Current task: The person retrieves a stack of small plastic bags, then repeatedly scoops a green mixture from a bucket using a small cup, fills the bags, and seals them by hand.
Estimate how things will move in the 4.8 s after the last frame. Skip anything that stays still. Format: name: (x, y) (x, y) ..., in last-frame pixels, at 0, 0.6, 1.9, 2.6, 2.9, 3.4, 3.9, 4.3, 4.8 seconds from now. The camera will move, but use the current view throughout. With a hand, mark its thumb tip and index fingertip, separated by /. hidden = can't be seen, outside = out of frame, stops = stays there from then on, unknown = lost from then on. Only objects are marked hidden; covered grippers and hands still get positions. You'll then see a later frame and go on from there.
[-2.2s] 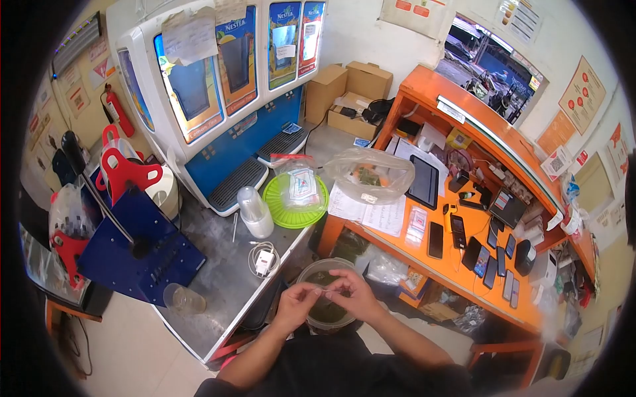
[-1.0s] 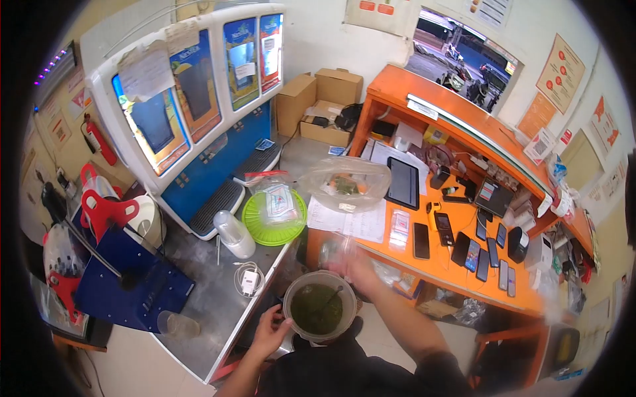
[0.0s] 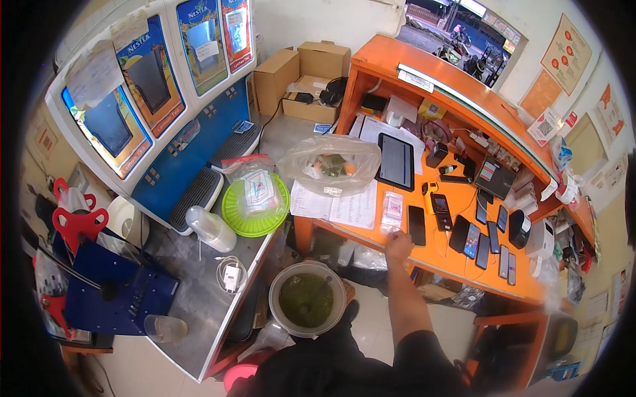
small clear zip bag: (392, 228) (410, 232) (284, 322) (289, 334) (288, 327) (293, 331) (280, 329) (265, 342) (256, 353)
left hand: (257, 374)/(250, 374) (254, 356)/(247, 350) (291, 327)/(291, 330) (290, 338)/(282, 341) (288, 336)/(279, 321) (299, 345)/(289, 331) (288, 336)/(276, 324) (271, 348)/(260, 343) (269, 356)/(260, 353)
right hand: (392, 233)/(395, 236) (415, 238)/(414, 239) (291, 327)/(294, 326) (295, 335)/(298, 326) (294, 334)/(297, 325) (298, 326)/(303, 321) (289, 331)/(284, 329) (318, 308)/(317, 303) (315, 308)/(314, 305)

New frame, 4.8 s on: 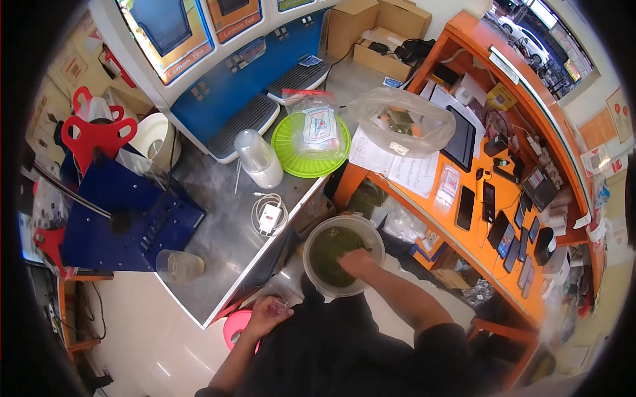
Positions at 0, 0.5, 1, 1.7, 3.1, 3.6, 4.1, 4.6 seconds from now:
small clear zip bag: (278, 308) (280, 303) (283, 293) (331, 262) (291, 271) (324, 268) stops
metal spoon: (364, 250) (377, 256) (376, 256) (363, 250) (375, 260) (366, 258) (370, 257) hidden
left hand: (292, 313)/(282, 307) (294, 310)/(285, 305) (292, 301)/(281, 293) (341, 275)/(336, 255) (307, 273)/(293, 263) (338, 279)/(328, 259) (343, 276)/(332, 255) (338, 270)/(328, 258)
right hand: (349, 268)/(348, 264) (358, 276)/(357, 275) (354, 277)/(354, 277) (371, 259)/(371, 254) (355, 280)/(353, 274) (370, 270)/(368, 263) (371, 269)/(372, 263) (336, 276)/(331, 262)

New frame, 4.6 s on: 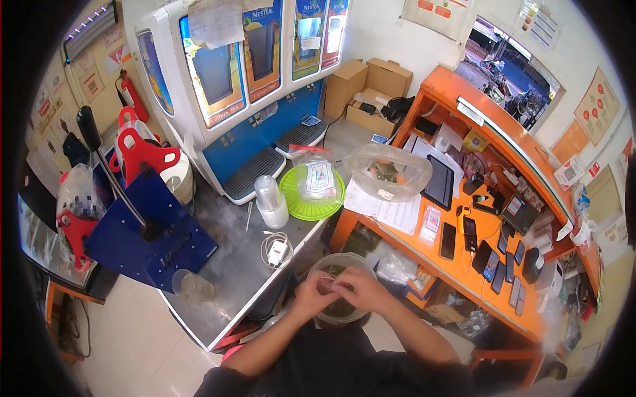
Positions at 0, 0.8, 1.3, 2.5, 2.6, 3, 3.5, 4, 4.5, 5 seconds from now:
small clear zip bag: (326, 286) (336, 293) (335, 304) (397, 182) (392, 171) hidden hidden hidden hidden hidden
small clear zip bag: hidden hidden hidden hidden hidden hidden (432, 244) (398, 286) (404, 305) (396, 309)
left hand: (338, 290)/(329, 281) (332, 289)/(334, 289) (322, 291)/(322, 277) (290, 322)/(281, 321) (281, 335)/(273, 338) (271, 344)/(274, 354) (291, 344)/(288, 353) (391, 282)/(399, 286) (403, 306)/(398, 303) (401, 307)/(398, 313)
right hand: (337, 290)/(333, 279) (341, 296)/(344, 296) (338, 312)/(339, 307) (409, 185)/(403, 182) (408, 185)/(404, 188) (416, 246)/(414, 252) (432, 246)/(432, 247) (407, 297)/(408, 292) (413, 303)/(410, 303) (398, 312)/(396, 310)

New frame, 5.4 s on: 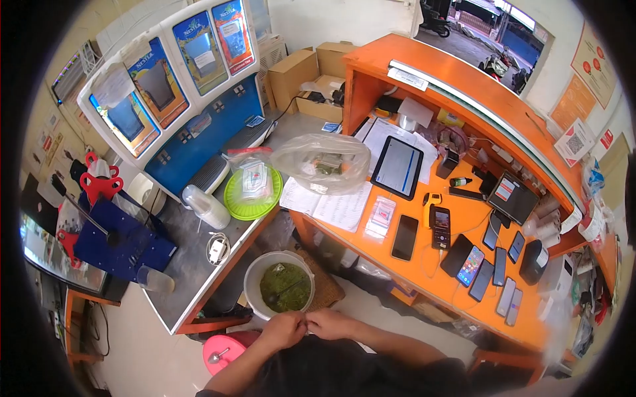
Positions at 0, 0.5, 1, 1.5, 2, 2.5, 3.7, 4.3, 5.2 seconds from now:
small clear zip bag: (305, 326) (283, 308) (248, 300) (225, 297) (201, 299) (201, 293) (207, 293) (239, 279) (241, 277)
metal spoon: (289, 289) hidden hidden hidden (302, 286) (295, 287) (304, 298) (280, 279) (282, 277)
left hand: (306, 325)/(301, 323) (286, 310)/(278, 303) (258, 311)/(255, 294) (242, 312)/(239, 301) (221, 318)/(217, 309) (221, 310)/(217, 301) (227, 309)/(223, 295) (251, 294)/(251, 277) (253, 289)/(251, 270)
right hand: (307, 326)/(309, 324) (294, 311)/(295, 302) (263, 302)/(268, 297) (248, 297)/(250, 291) (294, 300)/(294, 292) (282, 298)/(284, 292) (287, 306)/(288, 306) (269, 286)/(266, 279) (271, 288)/(269, 283)

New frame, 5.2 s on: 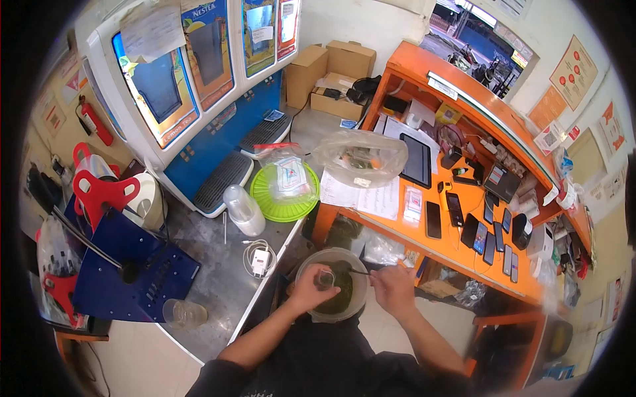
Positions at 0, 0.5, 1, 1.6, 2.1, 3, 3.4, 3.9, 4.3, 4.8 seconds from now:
small clear zip bag: (325, 281) (326, 285) (333, 285) (336, 305) (366, 168) hidden hidden hidden hidden hidden
small clear zip bag: hidden hidden hidden hidden hidden hidden (412, 219) (413, 223) (421, 230) (332, 288)
left hand: (338, 290)/(329, 271) (339, 293)/(328, 273) (324, 284)/(327, 282) (329, 305)/(329, 302) (298, 303)/(291, 295) (277, 335)/(271, 329) (274, 337)/(268, 330) (273, 342)/(269, 328) (276, 331)/(272, 329) (323, 280)/(328, 277)
right hand: (375, 280)/(374, 276) (336, 292)/(334, 286) (344, 285)/(346, 269) (338, 311)/(345, 306) (376, 184)/(368, 186) (409, 223)/(412, 224) (408, 228)/(412, 230) (420, 222)/(421, 226) (427, 227)/(429, 230) (337, 288)/(338, 279)

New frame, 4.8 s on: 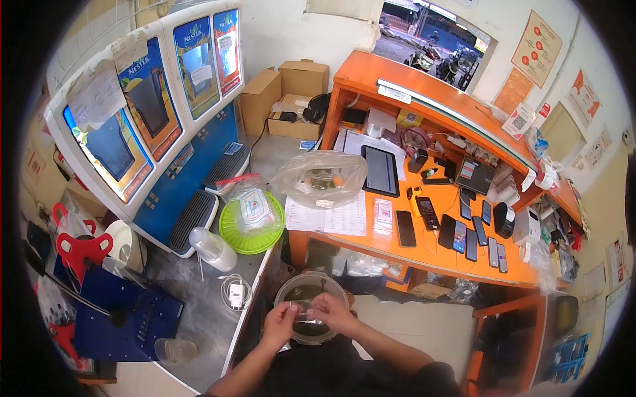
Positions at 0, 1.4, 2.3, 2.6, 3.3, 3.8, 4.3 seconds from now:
small clear zip bag: (305, 314) (297, 324) (292, 330) (293, 336) (265, 349) (269, 347) (270, 345)
metal spoon: (322, 287) (322, 287) (322, 287) (322, 287) (339, 300) (339, 315) (341, 305)
left hand: (294, 308)/(299, 303) (295, 330)/(289, 328) (299, 337)/(291, 326) (295, 338)/(286, 326) (277, 356)/(260, 349) (281, 353)/(265, 345) (281, 350)/(266, 342)
right hand: (310, 314)/(309, 304) (305, 324)/(311, 322) (299, 323)/(305, 317) (290, 344)/(286, 332) (325, 315)/(328, 313) (320, 319)/(323, 320) (326, 325)/(324, 326)

